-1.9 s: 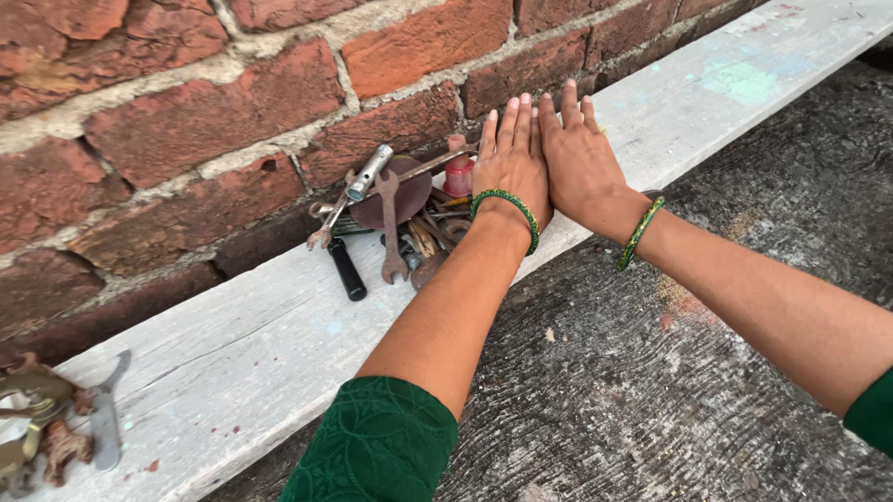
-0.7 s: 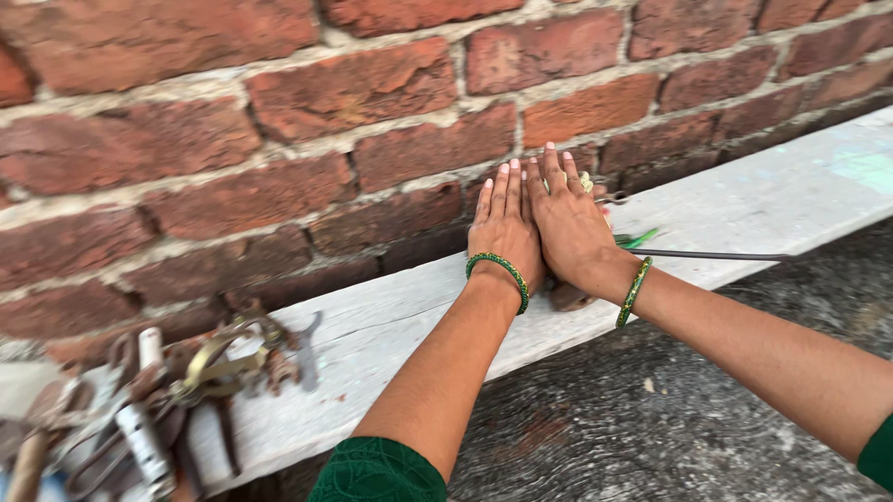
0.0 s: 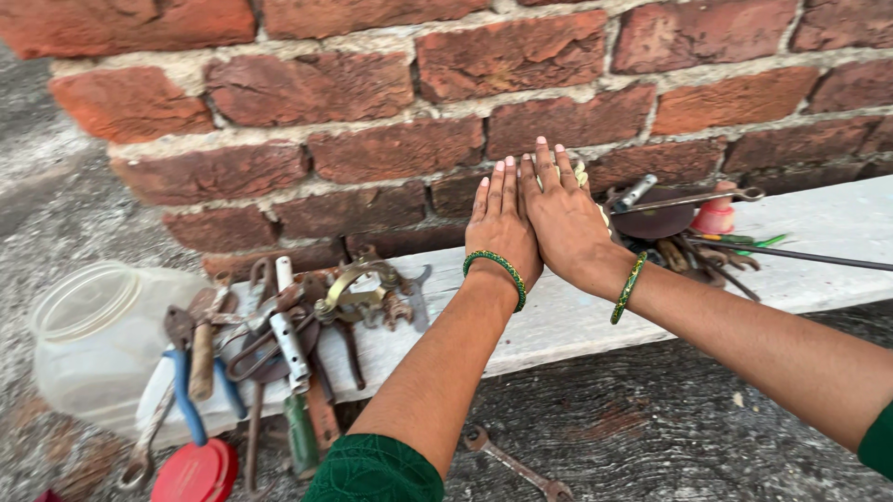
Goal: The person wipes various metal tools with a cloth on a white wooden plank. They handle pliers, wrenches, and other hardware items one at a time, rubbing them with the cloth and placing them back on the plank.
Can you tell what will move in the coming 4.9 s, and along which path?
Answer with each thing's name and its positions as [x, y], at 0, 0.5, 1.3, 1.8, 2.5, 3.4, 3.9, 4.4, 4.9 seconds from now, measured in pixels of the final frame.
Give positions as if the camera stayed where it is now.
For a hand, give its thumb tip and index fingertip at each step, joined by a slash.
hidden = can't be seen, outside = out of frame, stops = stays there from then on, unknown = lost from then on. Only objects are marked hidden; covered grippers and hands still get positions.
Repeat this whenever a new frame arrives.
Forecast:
pale green cloth: [582, 179] [491, 195] [402, 239] [435, 226] [525, 196] [551, 221] [538, 233] [539, 240] [548, 237]
brass-coloured metal clamp with hooked ends: [354, 283] [354, 283] [394, 267] [420, 256] [485, 225] [505, 203] [492, 184] [489, 179] [509, 176]
left hand: [530, 226]/[519, 169] [451, 249]/[433, 195] [379, 253]/[369, 236] [397, 262]/[396, 244] [465, 218]/[469, 217] [505, 233]/[510, 232] [471, 185]/[492, 206] [458, 170]/[469, 193] [490, 178]/[499, 212]
right hand: [540, 212]/[528, 157] [459, 232]/[440, 182] [428, 254]/[397, 203] [449, 243]/[431, 192] [525, 189]/[532, 158] [545, 206]/[537, 181] [535, 214]/[537, 196] [535, 211]/[529, 198] [547, 172]/[550, 174]

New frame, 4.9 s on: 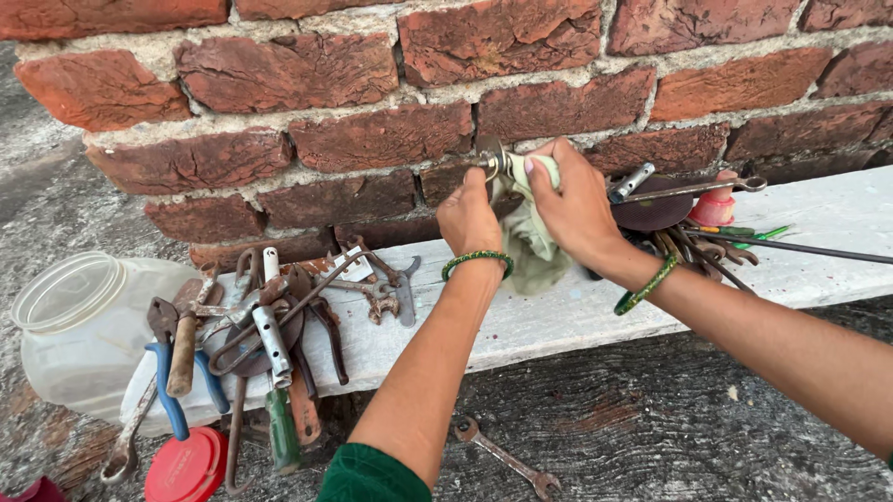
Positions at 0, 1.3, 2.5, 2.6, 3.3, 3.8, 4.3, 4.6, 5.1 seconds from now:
pale green cloth: [532, 231] [538, 237] [557, 267] [561, 263] [554, 249] [555, 248] [559, 249] [562, 292] [559, 275]
brass-coloured metal clamp with hooked ends: [494, 167] [499, 175] [500, 183] [506, 186] [506, 181] [504, 174] [512, 182] [505, 175] [499, 182]
left hand: [474, 169]/[483, 205] [480, 184]/[497, 205] [477, 188]/[486, 219] [487, 192]/[497, 227] [487, 191]/[510, 208] [485, 183]/[499, 206] [494, 187]/[509, 212] [469, 170]/[486, 202] [460, 172]/[479, 209]
right hand: [531, 164]/[535, 165] [531, 159]/[537, 154] [554, 195]/[556, 194] [553, 181]/[557, 178] [544, 165]/[553, 161] [540, 168]/[548, 155] [547, 166]/[555, 156] [554, 209]/[557, 202] [538, 203]/[537, 191]

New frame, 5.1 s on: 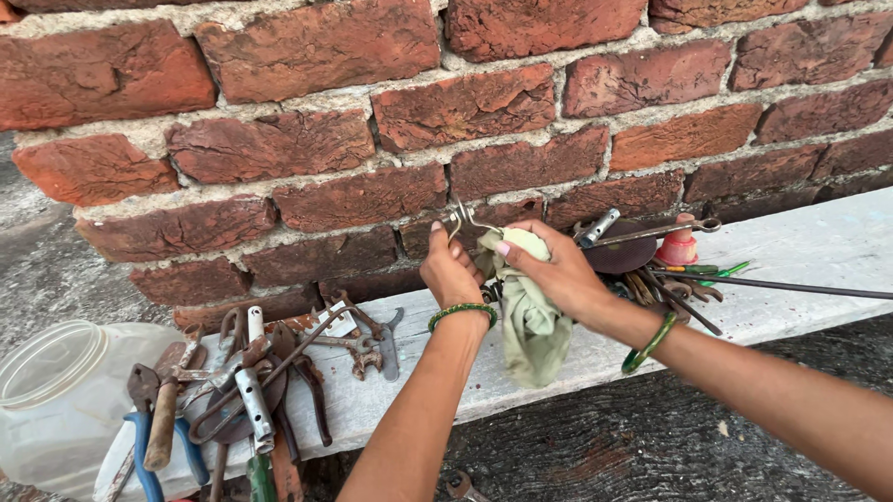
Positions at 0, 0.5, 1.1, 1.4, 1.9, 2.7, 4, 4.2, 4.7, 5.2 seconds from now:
pale green cloth: [529, 315] [515, 329] [505, 320] [523, 321] [534, 277] [541, 271] [536, 299] [545, 267] stops
brass-coloured metal clamp with hooked ends: [469, 230] [482, 206] [483, 206] [495, 192] [474, 214] [494, 228] [493, 226] stops
left hand: [433, 223]/[452, 255] [459, 210]/[485, 212] [450, 203]/[486, 199] [462, 203]/[502, 196] [472, 208]/[462, 200] [513, 226]/[490, 215] [514, 239]/[498, 214] [512, 240]/[489, 223] stops
right hand: [504, 248]/[503, 237] [495, 256]/[506, 229] [498, 265]/[505, 239] [500, 242]/[506, 224] [525, 221]/[537, 190] [511, 214]/[514, 191] [487, 230]/[491, 214] [508, 189]/[514, 172] [516, 182]/[523, 165] [518, 190]/[522, 173]

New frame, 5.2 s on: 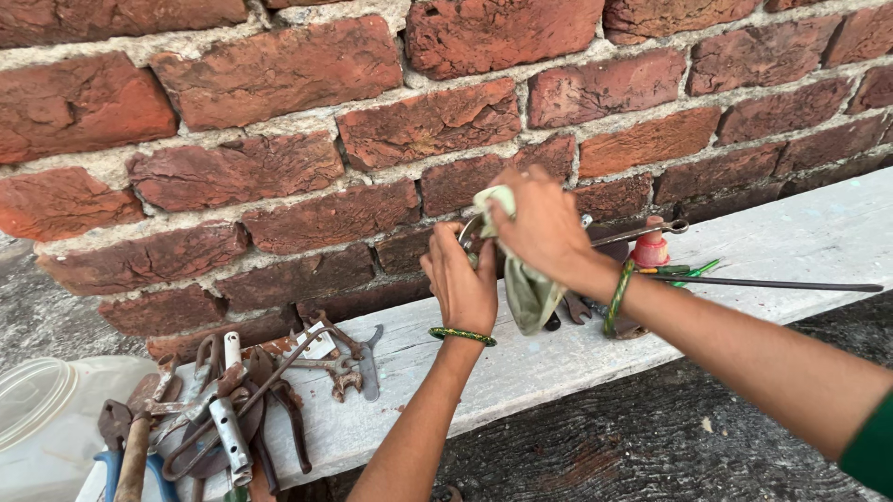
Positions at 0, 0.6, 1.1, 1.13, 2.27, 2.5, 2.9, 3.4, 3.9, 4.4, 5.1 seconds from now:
pale green cloth: [525, 279] [513, 304] [507, 307] [506, 307] [524, 285] [553, 285] [568, 302] [554, 307] [556, 311] [549, 321] [508, 293]
brass-coloured metal clamp with hooked ends: [470, 233] hidden hidden hidden [477, 240] [484, 234] [416, 257] [417, 258] [418, 261] [424, 269] [463, 249]
left hand: [486, 248]/[462, 236] [484, 253]/[448, 222] [483, 252]/[452, 226] [483, 250]/[455, 228] [494, 264]/[469, 240] [486, 253]/[472, 217] [478, 264]/[492, 232] [479, 268]/[492, 236] [474, 272]/[489, 238] [479, 275]/[488, 254] [481, 252]/[455, 239]
right hand: [493, 203]/[496, 187] [480, 242]/[475, 222] [477, 247]/[465, 222] [479, 246]/[469, 222] [500, 218]/[493, 197] [519, 217]/[519, 190] [525, 248]/[515, 232] [520, 252]/[515, 232] [528, 264]/[516, 244] [512, 264]/[512, 247] [500, 227]/[507, 217]

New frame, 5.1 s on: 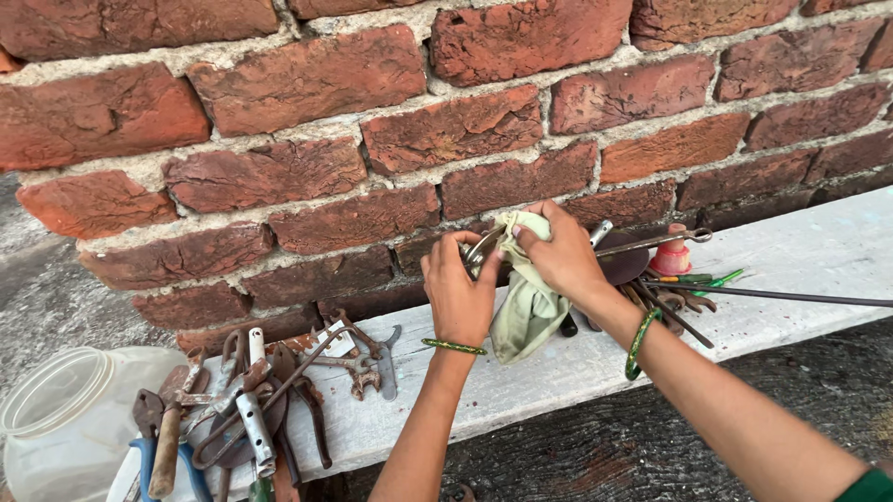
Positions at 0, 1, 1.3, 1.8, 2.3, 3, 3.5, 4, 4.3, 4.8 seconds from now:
pale green cloth: [525, 296] [504, 403] [501, 396] [520, 375] [512, 366] [499, 379] [494, 383] [497, 385] [501, 378] [500, 386]
brass-coloured metal clamp with hooked ends: [480, 251] [488, 284] [483, 281] [464, 299] [465, 310] [454, 309] stops
left hand: [498, 254]/[472, 241] [499, 285]/[476, 275] [488, 276]/[468, 275] [434, 273]/[439, 269] [426, 294]/[433, 298] stops
right hand: [519, 229]/[525, 219] [485, 334]/[479, 323] [490, 346]/[485, 325] [522, 320]/[521, 310] [502, 306]/[504, 291] [495, 334]/[489, 316] [496, 343]/[492, 322] [497, 342]/[489, 324] [507, 331]/[496, 312] [507, 331]/[493, 312]

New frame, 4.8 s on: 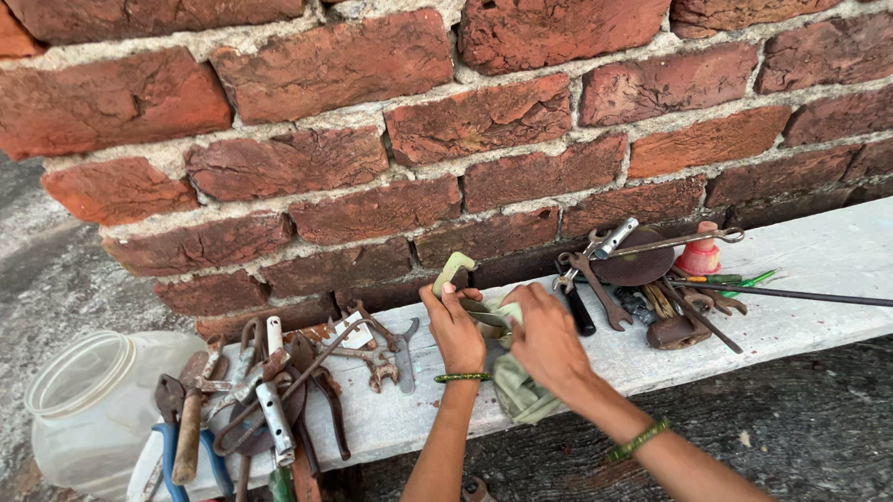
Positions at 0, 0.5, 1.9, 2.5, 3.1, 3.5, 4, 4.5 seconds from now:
pale green cloth: [518, 379] [514, 375] [531, 365] [540, 304] [531, 327] [533, 320] [526, 322] [520, 318]
left hand: [445, 282]/[453, 286] [445, 286]/[452, 289] [432, 295]/[435, 296] [475, 292]/[505, 286] [481, 291]/[493, 295] stops
right hand: [525, 324]/[511, 305] [516, 318]/[505, 297] [539, 297]/[540, 287] [542, 245]/[547, 237] [514, 283]/[503, 257] [518, 280]/[508, 258] [508, 266]/[510, 247] [510, 277]/[509, 255]

